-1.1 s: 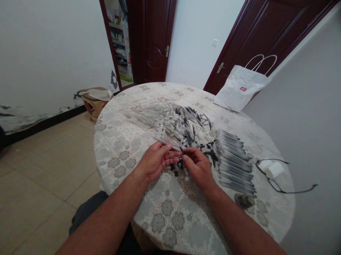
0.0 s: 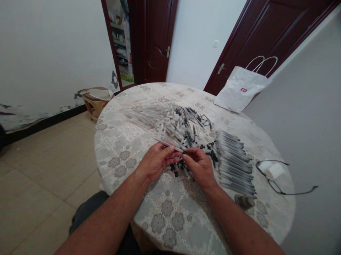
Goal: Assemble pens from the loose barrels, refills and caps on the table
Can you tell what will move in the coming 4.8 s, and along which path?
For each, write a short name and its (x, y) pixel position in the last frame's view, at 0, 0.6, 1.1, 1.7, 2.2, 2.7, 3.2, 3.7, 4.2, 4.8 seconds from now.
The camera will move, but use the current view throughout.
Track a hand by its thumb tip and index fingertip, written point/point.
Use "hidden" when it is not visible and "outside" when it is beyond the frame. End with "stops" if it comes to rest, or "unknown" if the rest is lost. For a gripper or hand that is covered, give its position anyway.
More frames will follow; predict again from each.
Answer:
translucent pen barrel: (170, 145) (171, 146) (170, 148) (171, 147) (171, 148) (170, 148) (180, 142) (181, 142) (173, 149) (171, 149)
translucent pen cap: hidden hidden hidden hidden hidden hidden hidden (159, 155) (155, 138) (156, 139)
left hand: (176, 147)/(173, 146) (178, 149)/(175, 148) (178, 151)/(176, 151) (178, 151)/(176, 151) (178, 151)/(176, 152) (178, 150)/(176, 152) (161, 145)/(161, 148) (155, 161)/(159, 159) (156, 139)/(156, 134) (157, 137)/(155, 136)
right hand: (183, 156)/(185, 153) (188, 154)/(185, 160) (188, 155)/(187, 167) (188, 156)/(186, 167) (188, 156)/(186, 166) (187, 157)/(186, 165) (190, 154)/(188, 152) (191, 154)/(189, 152) (186, 161)/(183, 158) (184, 162)/(181, 158)

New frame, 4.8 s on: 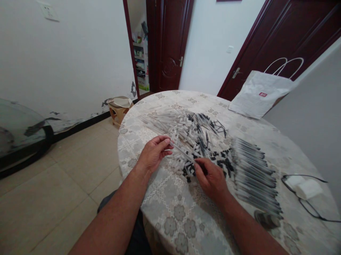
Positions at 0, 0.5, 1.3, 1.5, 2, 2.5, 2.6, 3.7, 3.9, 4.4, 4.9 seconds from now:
translucent pen barrel: (184, 153) (185, 153) (185, 155) (185, 155) (199, 162) (251, 180) (251, 181) hidden hidden hidden hidden
translucent pen cap: (170, 142) (174, 145) (175, 148) (175, 147) (186, 156) (237, 174) (238, 175) hidden hidden hidden hidden
thin black pen refill: hidden hidden hidden hidden hidden hidden hidden hidden (208, 144) (211, 142) (197, 147)
left hand: (171, 141)/(170, 140) (174, 142)/(173, 141) (175, 145)/(174, 144) (175, 145)/(174, 144) (182, 151)/(180, 149) (179, 145)/(175, 145) (178, 144)/(175, 145) (171, 148)/(171, 145) (173, 148)/(173, 142) (171, 144)/(171, 147) (163, 137)/(161, 140)
right hand: (196, 166)/(194, 162) (198, 166)/(195, 162) (197, 162)/(199, 166) (196, 162)/(198, 167) (219, 172)/(218, 174) (272, 193)/(268, 191) (272, 193)/(266, 191) (208, 157)/(210, 159) (209, 156)/(211, 160) (216, 153)/(215, 156) (206, 156)/(205, 158)

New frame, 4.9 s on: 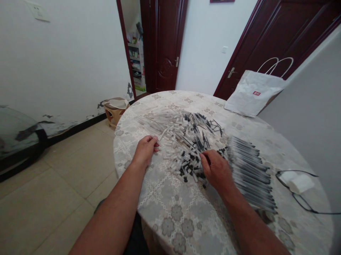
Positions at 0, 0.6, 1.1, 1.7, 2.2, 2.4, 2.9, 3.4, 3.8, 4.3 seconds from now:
translucent pen barrel: (157, 145) (157, 139) (157, 140) (181, 157) (164, 142) (162, 140) (163, 142) (166, 143) (168, 144) (175, 148)
thin black pen refill: (193, 147) (180, 152) (180, 152) hidden hidden hidden hidden hidden hidden hidden
left hand: (159, 138)/(157, 141) (160, 136)/(158, 138) (162, 136)/(159, 139) (186, 157)/(185, 160) (167, 140)/(168, 143) (163, 138)/(164, 141) (167, 140)/(166, 144) (171, 141)/(169, 145) (174, 143)/(172, 146) (179, 147)/(178, 148)
right hand: (202, 156)/(202, 157) (194, 162)/(194, 163) (194, 162)/(194, 164) (190, 170)/(192, 175) (197, 161)/(196, 163) (194, 167)/(192, 167) (195, 167)/(192, 164) (191, 165)/(192, 167) (193, 158)/(192, 157) (192, 158)/(191, 154)

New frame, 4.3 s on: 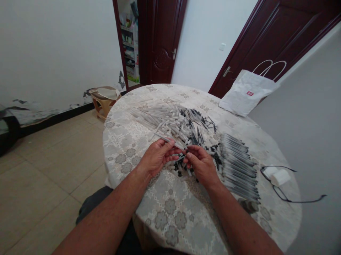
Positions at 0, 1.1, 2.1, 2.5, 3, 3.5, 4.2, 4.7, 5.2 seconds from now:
translucent pen barrel: (172, 143) (171, 143) (172, 145) (173, 147) (174, 147) (174, 146) (173, 146) (174, 147) (175, 149)
left hand: (175, 142)/(174, 143) (178, 145)/(176, 144) (180, 147)/(178, 147) (181, 148)/(178, 149) (180, 148)/(178, 148) (181, 148)/(179, 149) (181, 148)/(179, 149) (181, 149)/(179, 150) (181, 151)/(180, 154)
right hand: (188, 154)/(187, 149) (187, 155)/(188, 153) (187, 157)/(188, 153) (190, 156)/(187, 159) (189, 156)/(188, 159) (189, 157)/(188, 159) (188, 158)/(188, 157) (189, 157)/(188, 160) (185, 160)/(183, 156)

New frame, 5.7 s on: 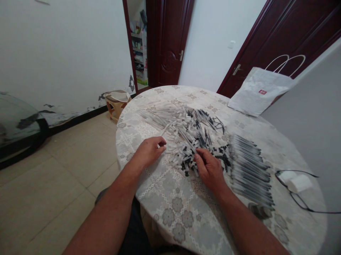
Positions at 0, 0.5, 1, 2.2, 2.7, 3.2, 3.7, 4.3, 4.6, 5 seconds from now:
translucent pen barrel: (188, 142) (189, 142) (184, 146) (179, 149) (181, 147) (183, 150) (190, 158) (247, 173) (244, 174) hidden
translucent pen cap: hidden (169, 148) (166, 133) (166, 137) (172, 140) (174, 142) (178, 152) (234, 168) (232, 169) hidden
translucent pen barrel: (165, 130) (165, 130) (165, 130) (165, 130) (165, 130) (165, 130) (165, 130) (165, 130) (189, 131) (179, 133)
left hand: (165, 148)/(166, 146) (169, 150)/(169, 149) (166, 137)/(165, 134) (168, 137)/(166, 134) (172, 138)/(169, 138) (174, 139)/(172, 138) (178, 139)/(175, 140) (165, 137)/(161, 133) (164, 138)/(160, 133) (160, 139)/(160, 134)
right hand: (197, 156)/(194, 151) (199, 156)/(196, 153) (195, 159)/(192, 155) (193, 161)/(189, 156) (192, 160)/(190, 155) (192, 157)/(191, 162) (206, 169)/(206, 170) (268, 186)/(263, 183) (267, 187)/(262, 183) (257, 178)/(252, 174)

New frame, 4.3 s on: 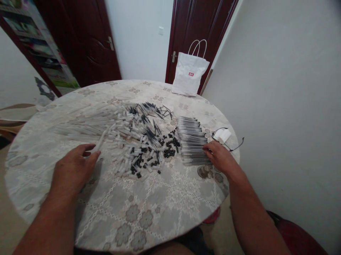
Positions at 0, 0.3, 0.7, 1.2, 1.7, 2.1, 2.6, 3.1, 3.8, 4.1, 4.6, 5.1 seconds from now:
translucent pen barrel: (102, 140) (99, 141) (101, 147) (95, 153) (97, 157) (90, 156) (94, 154) (121, 161) (90, 153) (90, 155) (109, 154) (113, 154)
thin black pen refill: hidden hidden hidden (153, 137) (153, 134) (131, 151) (129, 152) hidden hidden hidden hidden hidden
left hand: (100, 152)/(95, 148) (101, 153)/(96, 148) (95, 156)/(96, 150) (101, 150)/(100, 154) (101, 151)/(99, 152) (91, 149)/(90, 153) (99, 150)/(100, 151) (120, 161)/(123, 161) (93, 150)/(94, 152) (98, 150)/(96, 154) (116, 153)/(117, 153) (120, 155)/(119, 153)
right hand: (206, 151)/(204, 150) (206, 152)/(204, 150) (195, 150)/(193, 148) (158, 145)/(163, 146) (160, 141)/(163, 143) (145, 153)/(147, 154) (143, 155)/(145, 156) (132, 169)/(139, 170) (143, 158)/(141, 157) (142, 163)/(144, 164) (135, 158)/(138, 154) (135, 159)/(137, 156)

